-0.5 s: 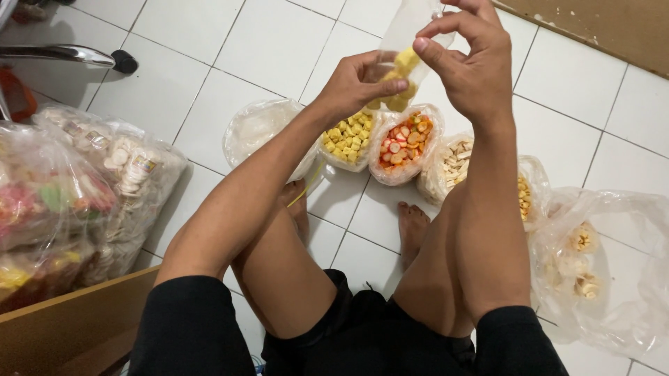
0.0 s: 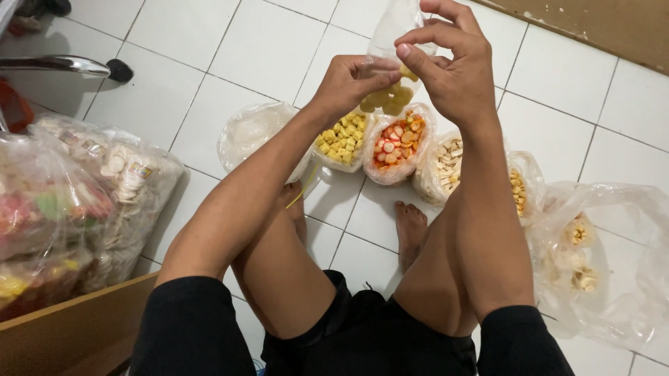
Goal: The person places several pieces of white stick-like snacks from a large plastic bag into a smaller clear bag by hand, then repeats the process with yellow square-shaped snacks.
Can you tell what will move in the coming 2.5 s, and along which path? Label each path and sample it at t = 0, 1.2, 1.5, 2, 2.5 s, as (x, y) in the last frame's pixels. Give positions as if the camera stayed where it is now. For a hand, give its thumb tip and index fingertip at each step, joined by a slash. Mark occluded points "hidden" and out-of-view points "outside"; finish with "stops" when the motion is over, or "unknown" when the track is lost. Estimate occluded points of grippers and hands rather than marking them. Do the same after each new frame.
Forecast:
small clear plastic bag of yellow snacks: (395, 63) (379, 52) (367, 52) (302, 62) hidden
left hand: (398, 77)/(399, 69) (367, 91)/(365, 76) (359, 89)/(358, 72) (317, 69)/(295, 51) (320, 59)/(313, 57)
right hand: (400, 44)/(400, 40) (428, 30)/(420, 27) (410, 28)/(421, 10) (355, 110)/(351, 101) (343, 155)/(339, 149)

